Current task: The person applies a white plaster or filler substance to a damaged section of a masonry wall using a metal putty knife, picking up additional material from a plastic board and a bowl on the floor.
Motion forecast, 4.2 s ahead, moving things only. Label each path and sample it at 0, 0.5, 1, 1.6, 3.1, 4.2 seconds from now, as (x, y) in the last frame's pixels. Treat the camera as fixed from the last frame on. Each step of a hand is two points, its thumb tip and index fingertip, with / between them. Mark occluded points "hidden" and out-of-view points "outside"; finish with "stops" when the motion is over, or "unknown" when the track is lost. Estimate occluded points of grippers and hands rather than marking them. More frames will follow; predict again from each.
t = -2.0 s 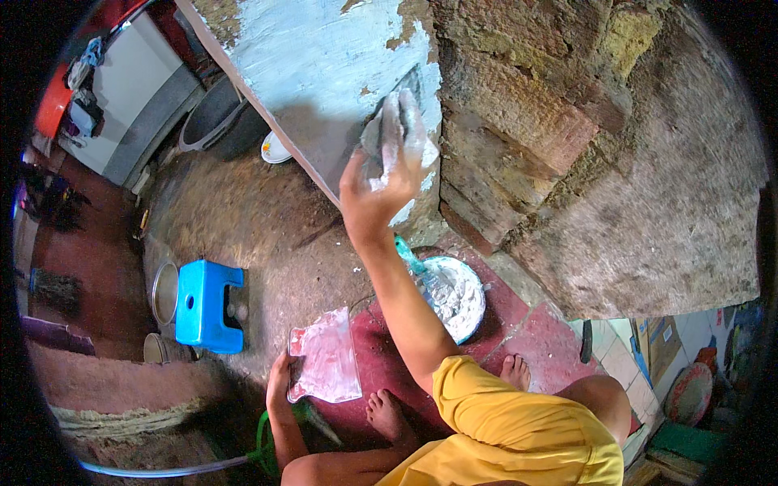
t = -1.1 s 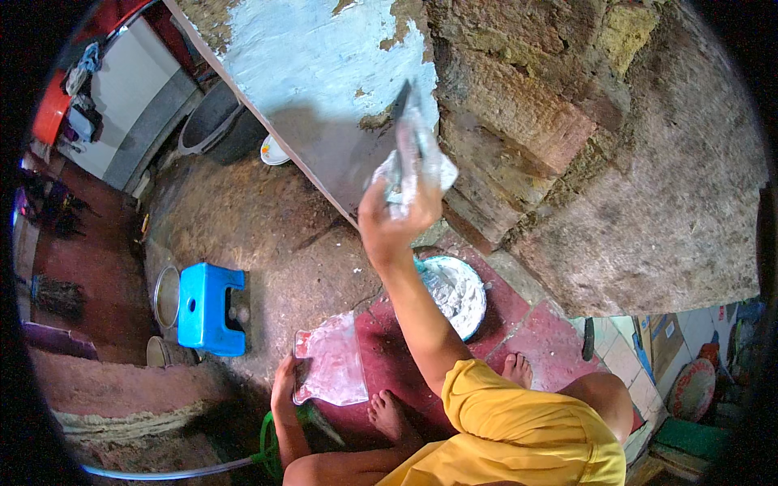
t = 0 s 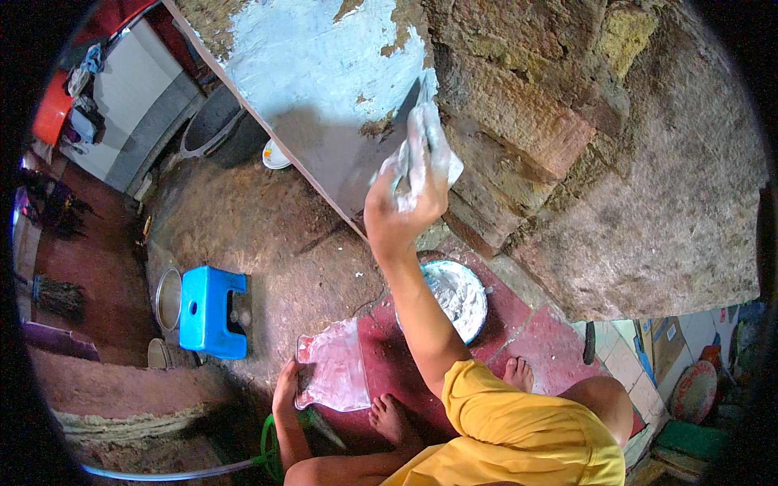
flat metal putty blade: (416, 119) (371, 144) (385, 196) (321, 304) (459, 192) (396, 143)
plaster-smeared red plastic board: (333, 367) (334, 366) (328, 357) (298, 336) (319, 360) (318, 366)
left hand: (299, 363)/(310, 359) (299, 362)/(309, 361) (282, 355)/(301, 360) (269, 348)/(277, 337) (285, 356)/(296, 356) (286, 364)/(294, 354)
right hand: (401, 161)/(414, 117) (356, 186)/(362, 142) (372, 240)/(375, 205) (367, 317)/(344, 312) (458, 226)/(492, 203) (391, 159)/(405, 161)

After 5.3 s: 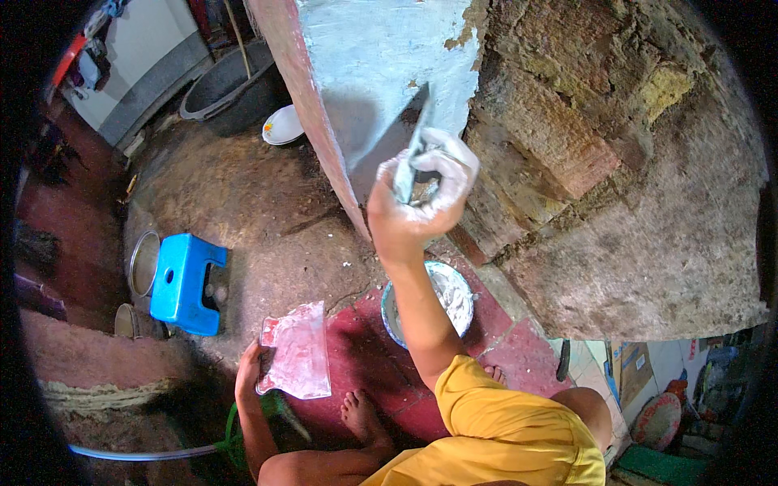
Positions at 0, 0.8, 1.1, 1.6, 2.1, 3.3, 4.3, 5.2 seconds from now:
flat metal putty blade: (413, 146) (410, 143) (420, 126) (407, 134) (430, 130) (326, 316) (423, 292) (345, 251)
plaster-smeared red plastic board: (295, 352) (295, 352) (297, 351) (296, 352) (296, 351) (305, 319) (388, 279) (293, 250)
blue plastic stool: (187, 284) (187, 284) (187, 284) (187, 284) (187, 284) (187, 284) (197, 301) (403, 429)
left hand: (262, 346)/(273, 339) (261, 343)/(272, 338) (262, 344)/(273, 341) (260, 343)/(271, 340) (263, 344)/(272, 337) (262, 323)/(263, 304) (172, 334)/(190, 311) (378, 457)/(389, 422)
right hand: (404, 153)/(425, 158) (404, 156)/(421, 160) (407, 143)/(425, 146) (395, 148)/(414, 153) (407, 143)/(428, 148) (338, 306)/(330, 294) (439, 284)/(432, 254) (359, 262)/(350, 218)

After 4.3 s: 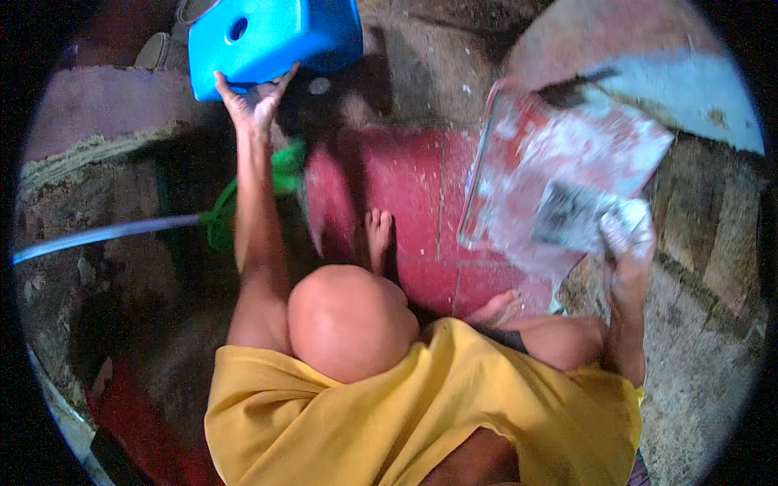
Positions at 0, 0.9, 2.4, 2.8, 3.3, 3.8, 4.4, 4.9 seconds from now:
flat metal putty blade: (581, 219) (634, 170) (574, 191) (605, 186) (553, 202) (561, 238) (439, 135) (420, 145)
plaster-smeared red plastic board: (559, 176) (586, 104) (549, 179) (547, 151) (512, 174) (465, 288) (441, 214) (440, 157)
blue plastic stool: (275, 41) (447, 312) (453, 325) (442, 325) stops
teal-handled spatula: (558, 145) (558, 145) (558, 145) (558, 145) (558, 145) hidden hidden (555, 168)
left hand: (214, 74)/(251, 52) (420, 338)/(433, 295) (475, 250)/(461, 241) (472, 144)/(491, 145) (448, 166)/(462, 165) (494, 221)/(500, 189) (433, 166)/(418, 185) (411, 158)/(428, 145)
right hand: (603, 230)/(613, 200) (634, 192)/(662, 156) (580, 199)/(593, 161) (645, 171)/(639, 143) (579, 212)/(581, 192) (598, 197)/(576, 158) (547, 114)/(555, 111) (546, 173)/(550, 157)

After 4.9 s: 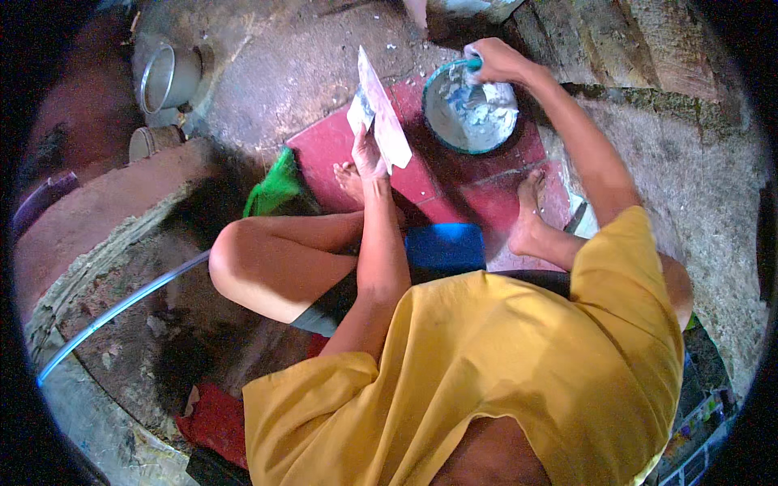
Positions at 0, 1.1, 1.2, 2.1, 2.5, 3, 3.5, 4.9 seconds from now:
flat metal putty blade: (361, 112) (404, 75) (407, 74) (419, 84) (418, 89) stops
plaster-smeared red plastic board: (382, 112) (428, 87) (431, 85) (434, 94) stops
teal-handled spatula: (464, 68) (512, 87) (512, 86) (534, 140) (518, 156) (510, 156) (497, 143) (485, 103)
left hand: (359, 125)/(369, 108) (399, 85)/(413, 73) (403, 88)/(415, 76) (413, 100)/(424, 90) (412, 103)/(423, 94) stops
right hand: (475, 75)/(473, 60) (547, 98)/(526, 79) (548, 99)/(528, 79) (504, 154)/(493, 157) (528, 162)/(523, 154) (519, 161)/(516, 157) (509, 146)/(504, 139) (493, 109)/(496, 98)

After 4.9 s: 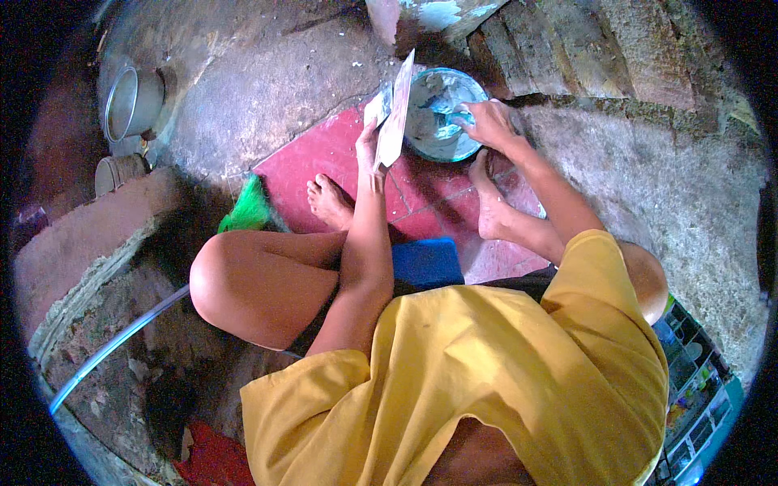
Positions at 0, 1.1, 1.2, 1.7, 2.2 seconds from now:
flat metal putty blade: (379, 106) (365, 113) (371, 114) (376, 125) (330, 118)
plaster-smeared red plastic board: (395, 112) (379, 119) (385, 121) (393, 133) (374, 129)
teal-handled spatula: (452, 117) (446, 130) (451, 134) (455, 142) (473, 137)
left hand: (373, 120)/(386, 109) (356, 129)/(372, 117) (359, 130)/(375, 118) (369, 138)/(383, 127) (329, 131)/(340, 117)
right hand: (461, 122)/(463, 111) (452, 132)/(461, 126) (455, 133)/(464, 130) (456, 143)/(465, 143) (495, 157)/(500, 158)

